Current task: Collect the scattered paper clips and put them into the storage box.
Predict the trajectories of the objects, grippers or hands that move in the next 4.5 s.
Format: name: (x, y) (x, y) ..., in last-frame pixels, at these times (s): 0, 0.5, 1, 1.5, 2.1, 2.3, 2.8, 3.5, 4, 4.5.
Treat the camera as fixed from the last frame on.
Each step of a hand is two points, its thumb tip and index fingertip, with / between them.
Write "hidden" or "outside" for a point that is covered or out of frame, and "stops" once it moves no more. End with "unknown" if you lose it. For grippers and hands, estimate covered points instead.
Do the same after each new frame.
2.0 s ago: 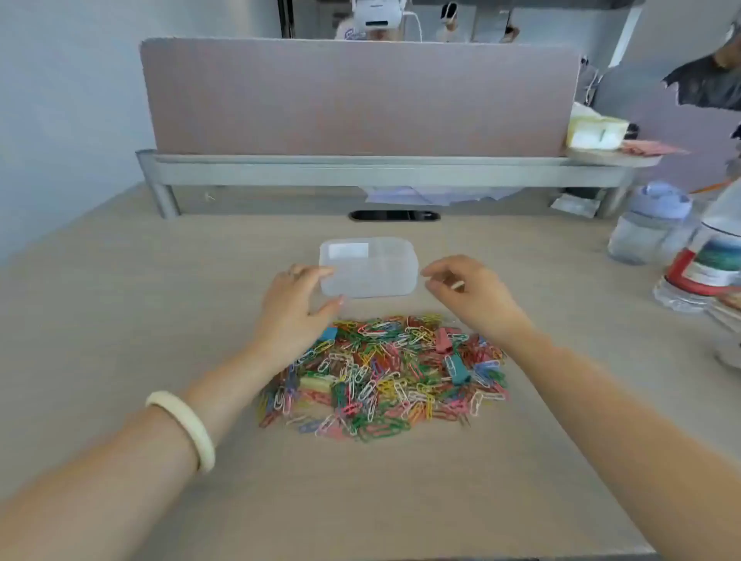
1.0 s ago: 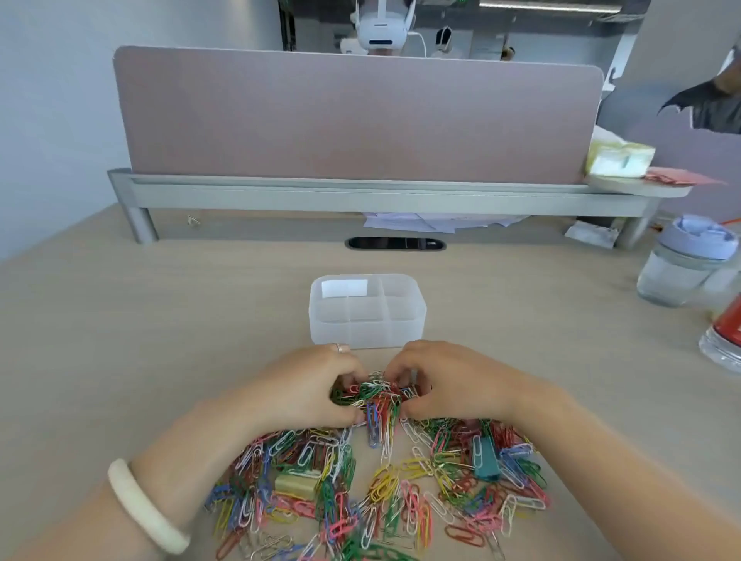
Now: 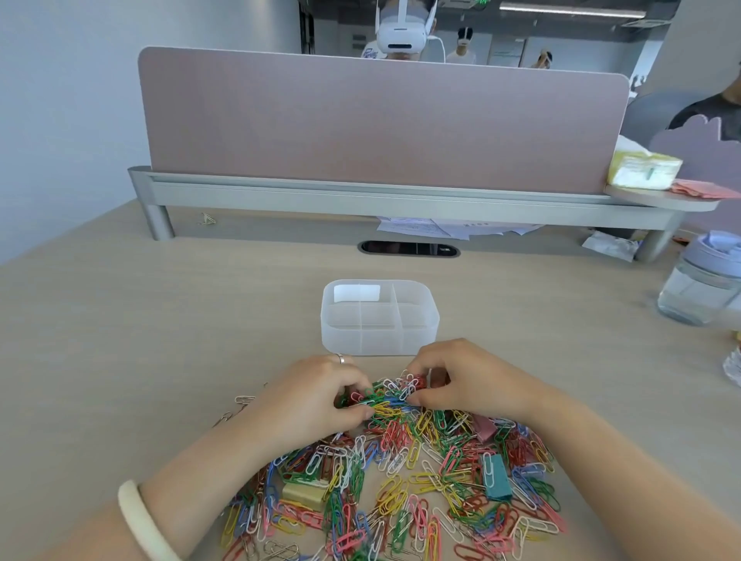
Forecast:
bunch of colored paper clips: (408, 386) (415, 351) (373, 304) (371, 326) (378, 327) stops
bunch of colored paper clips: (364, 399) (365, 385) (370, 381) (367, 379) (346, 288) (347, 306) (350, 325) (343, 328) stops
bunch of colored paper clips: hidden hidden hidden hidden hidden hidden hidden (389, 410) (397, 399) (413, 363)
bunch of colored paper clips: hidden hidden hidden hidden hidden hidden hidden (349, 419) (357, 410) (363, 389)
left hand: (379, 409)/(376, 396) (374, 395)/(376, 390) (381, 389)/(381, 389) (378, 386)/(380, 386) (347, 289)/(349, 290) (348, 307)/(345, 307) (351, 318)/(354, 316) (378, 449)/(375, 391) (375, 418)/(376, 400) (377, 405)/(370, 393)
right hand: (405, 399)/(403, 387) (413, 367)/(411, 363) (370, 312)/(374, 306) (376, 325)/(366, 321) (419, 345)/(394, 350) (408, 368)/(392, 368) (401, 396)/(387, 369) (378, 430)/(359, 398) (387, 413)/(376, 403) (403, 378)/(397, 372)

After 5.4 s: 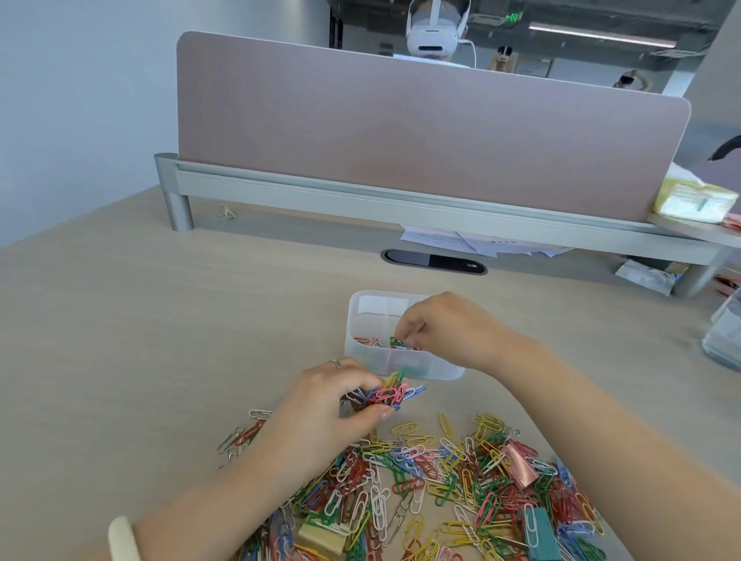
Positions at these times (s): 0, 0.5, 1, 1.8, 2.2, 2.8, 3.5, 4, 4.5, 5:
blue binder clip: (351, 447) (351, 447) (351, 447) (330, 455) (353, 440) (359, 411) (272, 369) (263, 371) stops
bunch of colored paper clips: (388, 394) (380, 303) (384, 338) hidden hidden hidden hidden hidden hidden hidden
left hand: (397, 410)/(395, 395) (383, 315)/(377, 311) (374, 335)/(382, 325) (351, 481)/(359, 435) (378, 449)/(377, 425) (368, 417)/(378, 392) (277, 334)/(278, 348) (303, 347)/(283, 328) (346, 454)/(363, 396) (364, 436)/(372, 410)
right hand: (412, 334)/(395, 333) (418, 399)/(405, 397) (430, 399)/(416, 398) (390, 524)/(365, 415) (404, 461)/(387, 401) (410, 442)/(396, 403) (398, 447)/(385, 409) (392, 470)/(371, 402) (368, 460)/(345, 401) (378, 433)/(368, 407)

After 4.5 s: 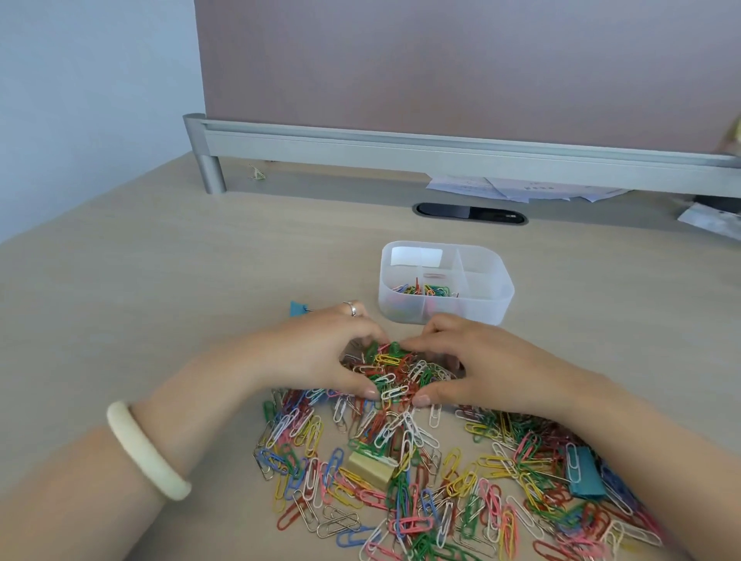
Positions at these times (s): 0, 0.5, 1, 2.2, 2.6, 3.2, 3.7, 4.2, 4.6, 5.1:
bunch of colored paper clips: (425, 372) (429, 366) (448, 347) (440, 287) hidden hidden hidden hidden hidden hidden
bunch of colored paper clips: (376, 364) (385, 365) (388, 355) (406, 248) (414, 284) hidden hidden hidden hidden hidden
bunch of colored paper clips: hidden hidden hidden hidden hidden hidden (406, 377) (422, 365) (433, 339) (413, 239)
bunch of colored paper clips: hidden hidden hidden hidden hidden hidden (351, 377) (370, 360) (363, 350) (363, 349)
left hand: (383, 393)/(399, 342) (400, 376)/(408, 355) (406, 362)/(412, 351) (413, 257)/(414, 251) (402, 287)/(401, 287) (352, 415)/(369, 341) (369, 399)/(383, 365) (377, 368)/(387, 362) (381, 360)/(385, 352) (380, 356)/(385, 349)
right hand: (405, 399)/(380, 345) (414, 375)/(404, 351) (434, 357)/(437, 359) (437, 347)/(430, 354) (436, 356)/(427, 361) (422, 415)/(405, 332) (386, 401)/(371, 353) (407, 377)/(399, 367) (418, 353)/(425, 360) (412, 250)/(418, 256)

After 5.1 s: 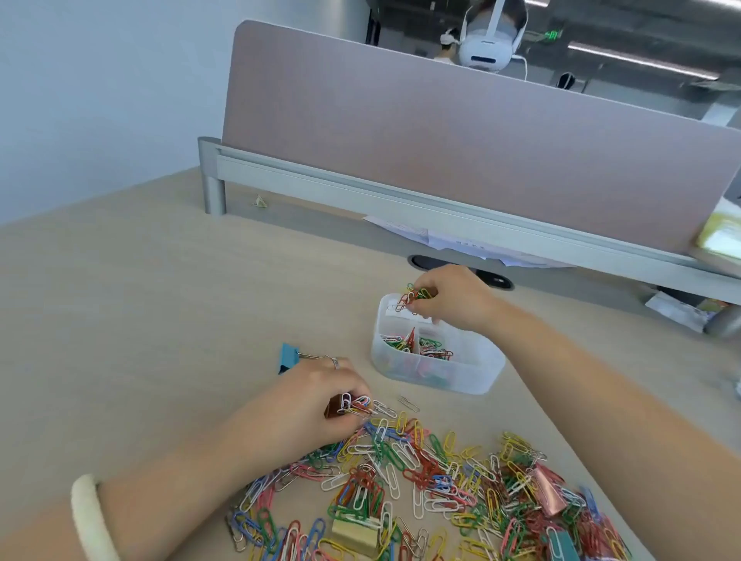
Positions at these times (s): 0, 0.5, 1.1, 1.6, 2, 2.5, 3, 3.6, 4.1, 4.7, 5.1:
bunch of colored paper clips: (413, 296) (393, 323) hidden hidden hidden hidden hidden hidden hidden hidden hidden
bunch of colored paper clips: (353, 405) (352, 399) (425, 303) hidden hidden hidden hidden hidden hidden hidden hidden
bunch of colored paper clips: hidden hidden hidden hidden hidden (410, 439) (429, 433) (448, 418) (439, 302) hidden hidden
bunch of colored paper clips: hidden hidden hidden hidden hidden (356, 426) (389, 431) (387, 408) (389, 394) (390, 376) (417, 290)
left hand: (370, 414)/(376, 407) (373, 414)/(377, 405) (429, 310)/(425, 305) (432, 308)/(445, 298) (361, 433)/(366, 397) (366, 459)/(389, 401) (397, 450)/(404, 427) (394, 420)/(405, 417) (407, 405)/(410, 396) (404, 386)/(411, 379) (419, 295)/(424, 296)
right hand: (410, 306)/(415, 312) (414, 300)/(403, 298) (412, 441)/(418, 435) (419, 434)/(418, 433) (415, 464)/(399, 410) (386, 475)/(381, 397) (415, 441)/(418, 431) (438, 429)/(435, 424) (432, 298)/(433, 298) (452, 317)/(436, 314) (439, 431)/(430, 430)

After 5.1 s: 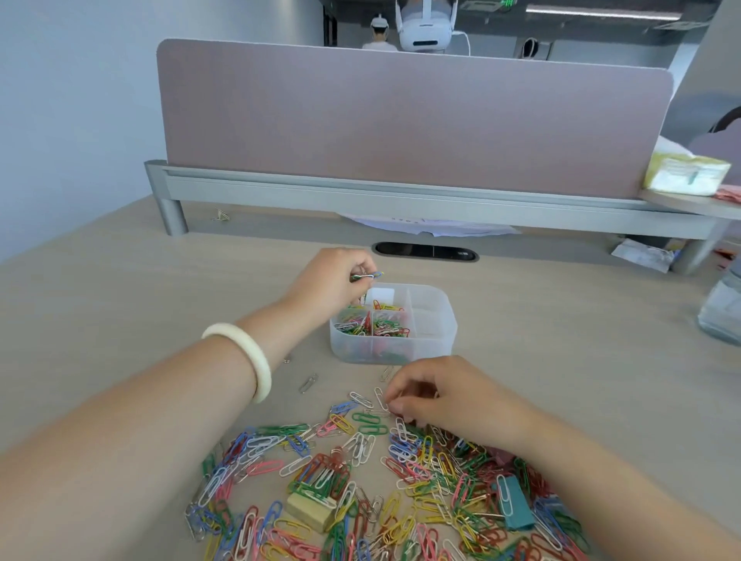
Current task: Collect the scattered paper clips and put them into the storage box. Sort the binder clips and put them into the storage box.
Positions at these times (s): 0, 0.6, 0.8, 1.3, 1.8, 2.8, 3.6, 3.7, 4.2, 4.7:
teal binder clip: (513, 502) (513, 502) (513, 502) (513, 502) (513, 510) (440, 442) (413, 408) (400, 407) (320, 377) (272, 366)
yellow binder clip: (309, 510) (309, 510) (309, 510) (314, 504) (319, 498) (304, 475) (306, 407) (289, 388) (237, 376) (219, 385)
bunch of colored paper clips: (366, 275) (365, 312) hidden hidden hidden hidden hidden hidden hidden hidden
left hand: (369, 280)/(374, 281) (350, 299)/(357, 304) (350, 307)/(357, 308) (324, 534)/(295, 476) (348, 508)/(302, 472) (329, 484)/(312, 468) (317, 424)/(326, 388) (301, 383)/(306, 367) (265, 383)/(255, 377) (251, 399)/(236, 383)
right hand: (392, 405)/(383, 406) (396, 409)/(389, 412) (399, 412)/(390, 416) (428, 444)/(423, 440) (509, 553)/(485, 491) (427, 420)/(428, 417) (405, 376)/(394, 391) (398, 380)/(388, 390) (321, 356)/(321, 361) (280, 366)/(261, 353)

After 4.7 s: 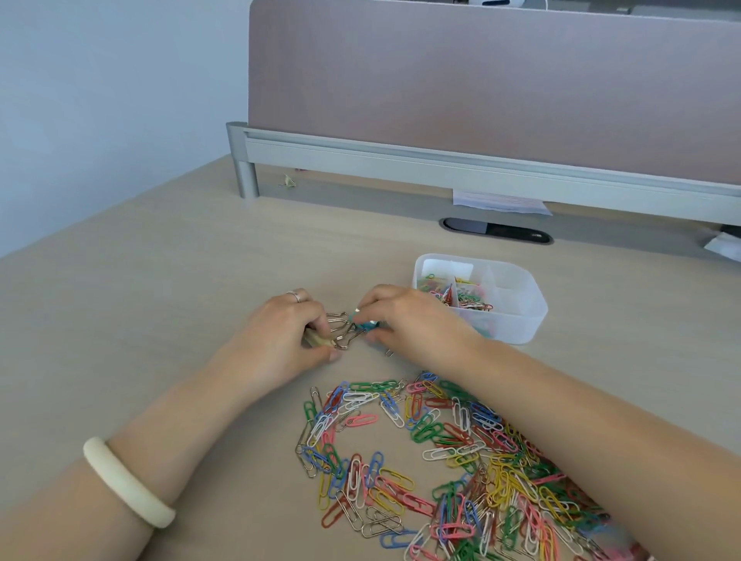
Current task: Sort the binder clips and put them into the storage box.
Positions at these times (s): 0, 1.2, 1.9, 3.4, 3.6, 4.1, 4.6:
pink binder clip: hidden (589, 428) (588, 426) (397, 326) stops
pile of colored paper clips: (457, 474) (457, 474) (457, 474) (490, 471) (485, 472) (498, 477) (503, 475)
left hand: (339, 356)/(326, 340) (439, 410)/(460, 376) (425, 409)/(448, 369) (455, 412)/(452, 334) (455, 406)/(454, 335) (448, 433)/(459, 360) (506, 496)/(494, 359)
right hand: (367, 328)/(347, 314) (582, 414)/(557, 393) (577, 407)/(568, 415) (529, 368)/(502, 355) (497, 370)/(469, 340) (579, 371)/(530, 348) (557, 475)/(516, 359)

